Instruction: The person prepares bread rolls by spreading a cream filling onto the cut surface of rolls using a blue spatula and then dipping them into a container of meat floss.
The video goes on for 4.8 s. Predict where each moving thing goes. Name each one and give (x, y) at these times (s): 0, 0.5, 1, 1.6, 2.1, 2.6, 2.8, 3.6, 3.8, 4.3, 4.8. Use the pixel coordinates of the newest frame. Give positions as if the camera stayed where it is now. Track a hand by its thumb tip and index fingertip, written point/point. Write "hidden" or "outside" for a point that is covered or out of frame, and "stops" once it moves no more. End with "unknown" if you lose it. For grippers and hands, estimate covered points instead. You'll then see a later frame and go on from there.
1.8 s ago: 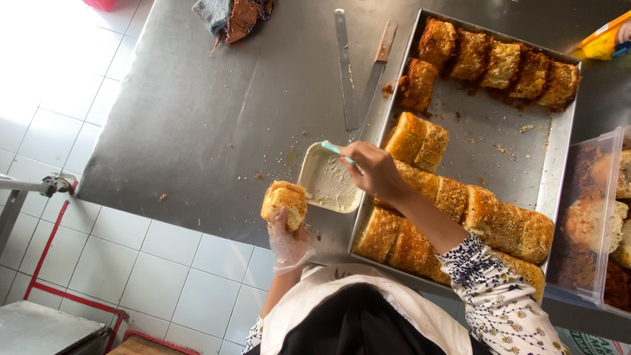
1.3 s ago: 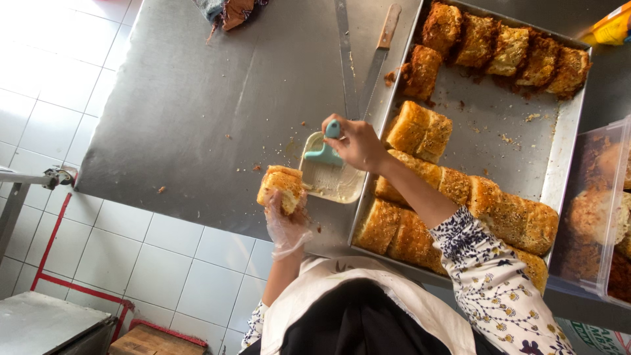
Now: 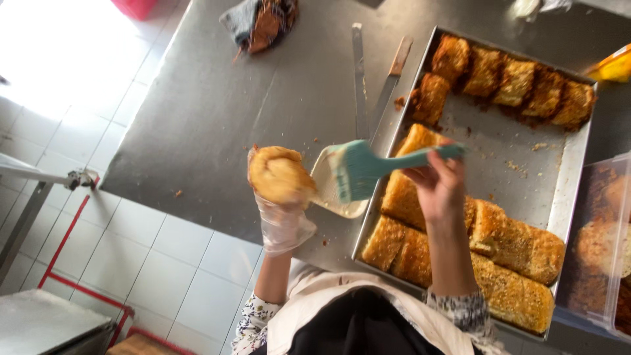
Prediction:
light blue silicone spatula brush: (383, 166) (369, 214) (408, 181) (380, 156) (384, 146) stops
sesame bread roll: (280, 177) (314, 153) (310, 166) (292, 184) (320, 204) (327, 205) (325, 207) (300, 157) (323, 147) (329, 150) (376, 141)
yellow and red mayonnaise pouch: (613, 65) (613, 65) (613, 65) (613, 65) outside outside outside outside (620, 269) (623, 350) outside
left hand: (295, 193)/(264, 159) (352, 171)/(305, 142) (339, 179)/(313, 151) (337, 193)/(298, 158) (369, 175)/(317, 149) (371, 186)/(310, 175) (372, 187)/(309, 178) (332, 168)/(298, 123) (350, 175)/(333, 116) (339, 175)/(360, 142) (400, 163)/(411, 124)
right hand: (427, 152)/(434, 148) (398, 242)/(406, 244) (448, 174)/(462, 171) (423, 125)/(440, 111) outside outside outside outside outside outside outside

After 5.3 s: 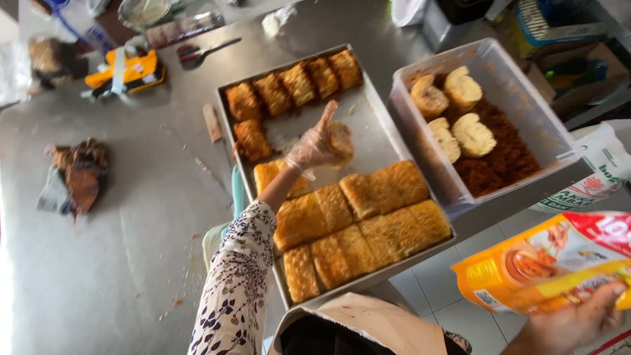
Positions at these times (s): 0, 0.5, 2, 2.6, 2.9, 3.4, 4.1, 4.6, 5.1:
sesame bread roll: (337, 144) (336, 148) (325, 152) stops
yellow and red mayonnaise pouch: (547, 262) (549, 249) (284, 257) (246, 267) (247, 268) (247, 262) (241, 258) (242, 253) (248, 247)
left hand: (348, 155)/(335, 103) (334, 156)/(348, 114) (129, 352)/(137, 310) (239, 281)/(235, 255) (265, 270)/(256, 253) (252, 262)/(260, 246) (247, 248)/(259, 236) (261, 249)/(268, 237) (255, 246)/(277, 238)
right hand: (609, 289)/(610, 269) (598, 265)/(595, 249) (327, 279)/(312, 265) (306, 245)/(300, 239) (300, 253)/(293, 242) (278, 243)/(282, 233) (263, 226)/(270, 232) (261, 231)/(278, 230) (269, 220)/(279, 221)

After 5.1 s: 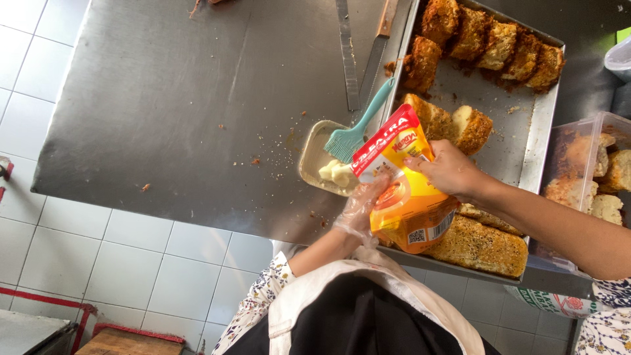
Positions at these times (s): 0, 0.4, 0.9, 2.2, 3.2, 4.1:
yellow and red mayonnaise pouch: (406, 180) (410, 178) (409, 181) (418, 187) (421, 183) (416, 190)
left hand: (387, 177)/(395, 181) (383, 175)/(390, 173) (385, 165)/(390, 163) (391, 168)/(393, 159) (393, 184)/(394, 172) (368, 161)/(380, 159)
right hand: (406, 161)/(407, 167) (412, 160)/(412, 169) (411, 171)/(418, 183) (429, 163)/(421, 174) (439, 160)/(433, 174) (426, 164)/(420, 172)

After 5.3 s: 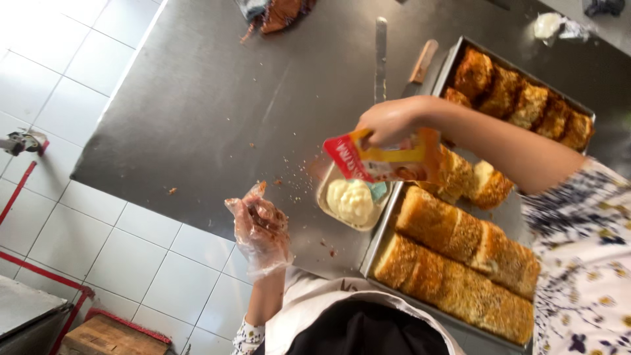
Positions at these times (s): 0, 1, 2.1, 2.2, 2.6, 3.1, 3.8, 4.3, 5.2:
light blue silicone spatula brush: (379, 189) (379, 189) (379, 189) (379, 189) (379, 189) (379, 189) (423, 199) (556, 266) outside
sesame bread roll: (489, 185) (489, 185) (489, 185) (489, 185) (489, 185) (489, 185) (489, 185) (489, 185) (535, 180)
yellow and red mayonnaise pouch: (383, 156) (368, 87) (311, 117) (304, 123) (326, 131) (335, 128) stops
left hand: (236, 201)/(254, 199) (256, 199)/(270, 199) (260, 200)/(268, 202) (256, 200)/(266, 200) (246, 200)/(262, 197) (261, 200)/(275, 197) (294, 204)/(306, 200) (432, 183)/(430, 138) (533, 202)/(554, 171)
right hand: (372, 146)/(370, 150) (386, 73)/(379, 77) (320, 90)/(299, 90) (305, 92)/(287, 96) (301, 121)/(297, 129) (362, 118)/(349, 101) (371, 175)/(373, 173) (493, 225)/(485, 224) (612, 333)/(609, 328)

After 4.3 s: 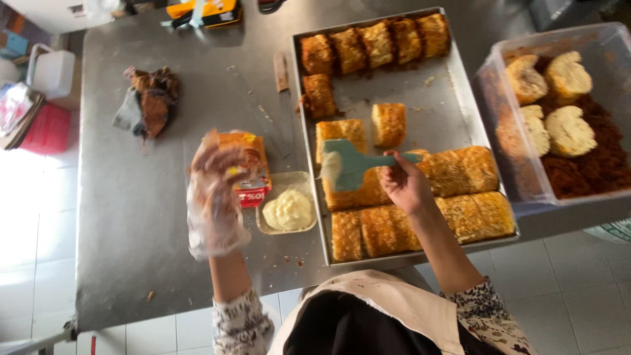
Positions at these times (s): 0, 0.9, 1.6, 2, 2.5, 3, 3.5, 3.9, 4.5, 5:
light blue silicone spatula brush: (365, 162) (618, 146) (433, 174) (360, 185) (337, 165) (318, 203) (306, 196) (321, 196) (333, 179) (312, 182)
sesame bread roll: (388, 125) (392, 96) (317, 160) (291, 156) (241, 160) (244, 156) (246, 159) (255, 173) (244, 182) (253, 184)
left hand: (228, 172)/(221, 143) (408, 113)/(400, 80) (346, 173)/(310, 140) (316, 175)/(284, 148) (277, 169)/(222, 141) (265, 158)/(213, 137) (291, 177)/(221, 143) (288, 189)/(224, 153) (269, 213)/(187, 174) (233, 216)/(215, 163)
right hand: (398, 153)/(390, 157) (563, 166)/(555, 164) (445, 147)/(434, 147) (413, 156)/(405, 158) (388, 127)/(376, 132) (371, 158)/(362, 160) (373, 156)/(364, 156) (380, 158)/(369, 157) (376, 160)/(370, 162) (368, 166)/(363, 163)

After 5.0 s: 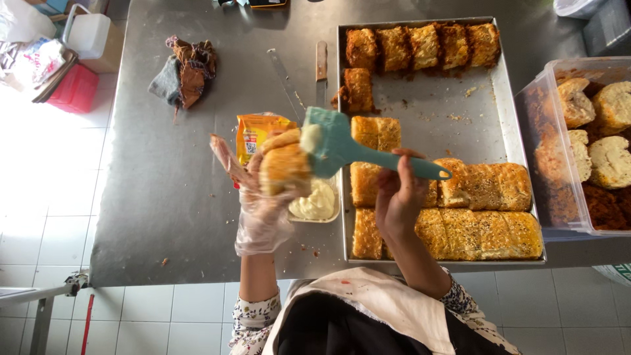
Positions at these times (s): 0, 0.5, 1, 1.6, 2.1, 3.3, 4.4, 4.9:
light blue silicone spatula brush: (367, 154) (337, 203) (322, 188) (360, 174) (340, 200) (353, 177) (339, 219) (324, 188)
sesame bread roll: (284, 166) (245, 164) (243, 195) (274, 180) (261, 170) (272, 189) (251, 187) (250, 192)
left hand: (266, 190)/(251, 139) (273, 183)/(189, 169) (239, 214)/(202, 171) (266, 192)/(261, 161) (265, 183)/(243, 160) (262, 199)/(242, 160) (238, 202)/(231, 157) (227, 208)/(232, 167)
right hand: (404, 160)/(400, 157) (369, 214)/(360, 214) (327, 175)/(327, 181) (392, 172)/(383, 170) (371, 212)/(367, 204) (383, 186)/(380, 181) (360, 227)/(353, 225) (332, 181)/(330, 187)

